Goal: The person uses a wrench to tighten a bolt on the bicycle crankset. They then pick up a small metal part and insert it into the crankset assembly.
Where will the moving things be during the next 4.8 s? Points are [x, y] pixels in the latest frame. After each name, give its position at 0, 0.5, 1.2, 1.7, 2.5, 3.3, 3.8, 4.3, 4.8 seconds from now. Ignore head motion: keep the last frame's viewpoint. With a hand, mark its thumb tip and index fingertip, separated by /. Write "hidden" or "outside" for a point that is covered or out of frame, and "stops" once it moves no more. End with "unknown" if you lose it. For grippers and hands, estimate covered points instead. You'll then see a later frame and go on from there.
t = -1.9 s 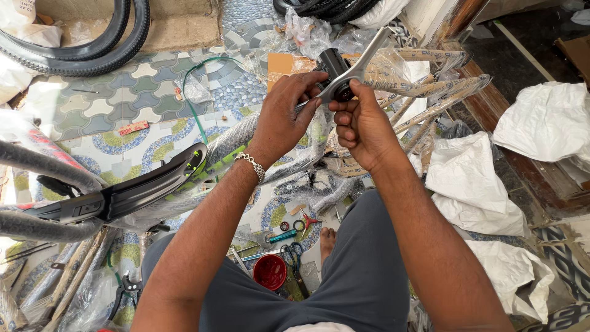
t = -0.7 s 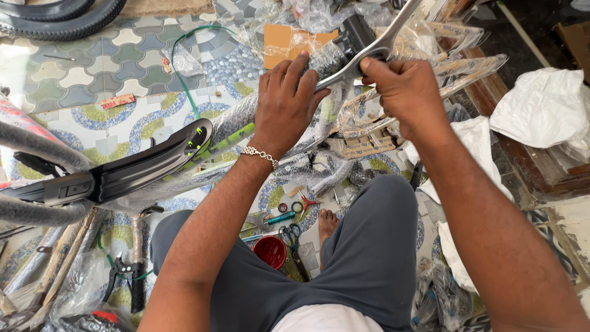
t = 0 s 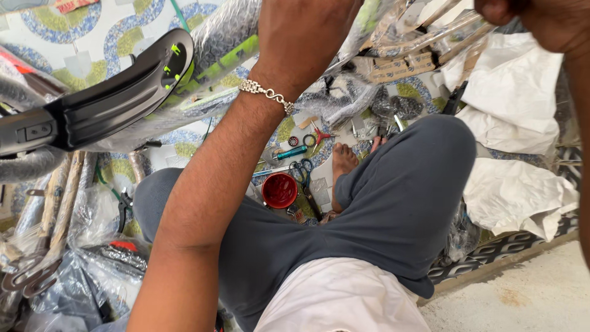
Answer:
large dark open-ended wrench: hidden hidden hidden [338, 139] outside outside outside outside outside
left hand: outside [346, 3]/outside unknown
right hand: outside/[464, 16] [358, 114]/[351, 117] [266, 159]/[265, 146] [349, 151]/[345, 144] outside outside outside unknown

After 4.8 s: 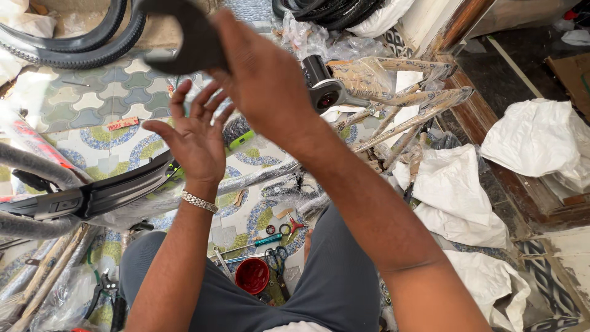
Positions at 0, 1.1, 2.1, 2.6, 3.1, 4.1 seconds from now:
large dark open-ended wrench: [205, 44] [324, 144] [356, 122] [360, 115] [361, 121] [366, 122]
silver two-armed metal bracket: [332, 89] [332, 89] [324, 90] [326, 91] [336, 85] [325, 79]
left hand: [140, 125]/[189, 85] [310, 181]/[309, 183] [308, 124]/[307, 92] [315, 128]/[309, 88] [321, 119]/[329, 73] [314, 115]/[308, 82]
right hand: [211, 73]/[217, 32] [310, 172]/[322, 160] [380, 137]/[382, 133] [388, 128]/[391, 123] [386, 135]/[389, 132] [394, 135]/[399, 129]

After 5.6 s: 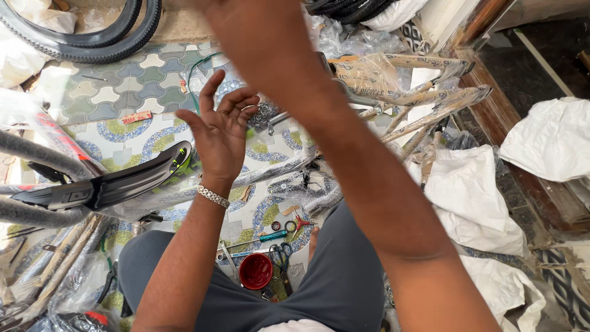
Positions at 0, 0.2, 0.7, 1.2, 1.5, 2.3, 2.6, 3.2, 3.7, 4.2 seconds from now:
large dark open-ended wrench: hidden [250, 103] [247, 118] [305, 161] [346, 190] [420, 208] [403, 210] [420, 72] [406, 73] [400, 37]
silver two-armed metal bracket: [343, 90] [343, 90] [343, 90] [343, 90] [343, 90] [334, 73] [313, 98] [286, 89] [280, 87] [286, 86]
left hand: [173, 113]/[221, 75] [126, 133]/[165, 99] [116, 160]/[161, 122] [252, 201]/[246, 185] [279, 184]/[266, 160] [342, 102]/[333, 76] [289, 108]/[308, 70] [277, 127]/[276, 85] [277, 129]/[277, 88] [277, 127]/[282, 90]
right hand: [170, 9]/outside [137, 130]/[98, 64] [149, 154]/[125, 127] [265, 234]/[259, 231] [354, 167]/[355, 160] [512, 208]/[481, 202] [469, 222]/[439, 210] [545, 47]/[494, 58] [513, 36]/[467, 45] outside

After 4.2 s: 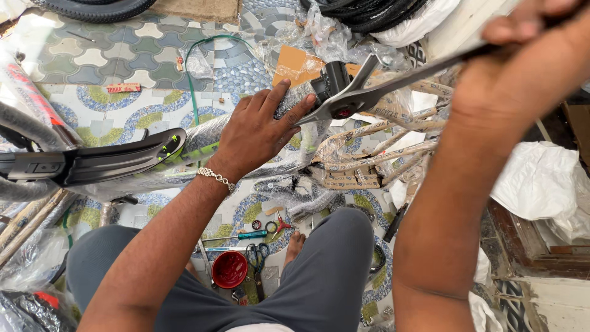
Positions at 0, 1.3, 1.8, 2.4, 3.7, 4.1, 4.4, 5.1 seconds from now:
large dark open-ended wrench: [442, 64] [420, 239] [368, 268] [426, 220] [361, 138] [370, 137] [380, 139] [383, 135]
silver two-armed metal bracket: [339, 101] [355, 99] [357, 117] [361, 111] [347, 97] [343, 100] [344, 96] [342, 92]
right hand: outside/[564, 21] [469, 254]/[462, 230] [387, 302]/[393, 296] [409, 252]/[404, 243] [364, 146]/[362, 143] [377, 141]/[384, 135] [386, 143]/[402, 141] [385, 139]/[396, 129]

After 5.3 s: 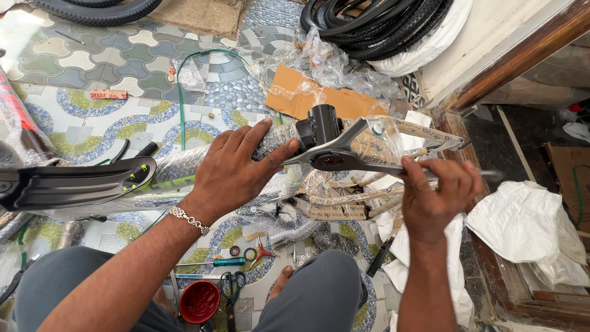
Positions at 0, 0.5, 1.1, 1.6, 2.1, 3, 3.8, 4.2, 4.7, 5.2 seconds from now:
large dark open-ended wrench: [392, 170] [422, 137] [412, 197] [401, 165] [406, 139] [305, 192] [333, 173] [364, 171] [441, 183] [362, 181]
silver two-armed metal bracket: [330, 148] [329, 147] [325, 144] [321, 144] [322, 144] [322, 143] [324, 142] [325, 146] [322, 143] [320, 141]
left hand: [279, 170]/[299, 142] [279, 164]/[299, 140] [278, 163]/[295, 136] [276, 167]/[292, 139] [277, 167]/[293, 137] [273, 164]/[292, 137] stops
right hand: [398, 163]/[403, 156] [459, 118]/[417, 112] [422, 226]/[420, 206] [406, 169]/[409, 169] [402, 145]/[412, 133] [300, 202]/[291, 201] [331, 185]/[324, 184] [369, 182]/[372, 175] [440, 204]/[450, 193] [360, 192]/[368, 186]

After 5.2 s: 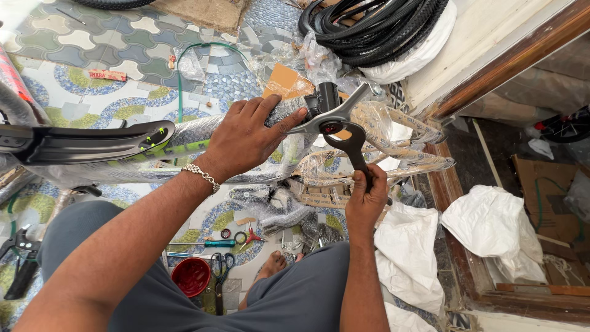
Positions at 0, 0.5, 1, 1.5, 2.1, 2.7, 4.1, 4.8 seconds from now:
large dark open-ended wrench: [359, 163] [361, 153] [378, 106] [395, 167] [312, 157] [352, 153] [369, 148] [388, 97]
right hand: [357, 172]/[363, 169] [363, 161]/[370, 157] [414, 99]/[412, 104] [396, 172]/[407, 166] [305, 163]/[305, 158] [350, 156]/[352, 156] [372, 156]/[376, 153] [413, 89]/[412, 82]

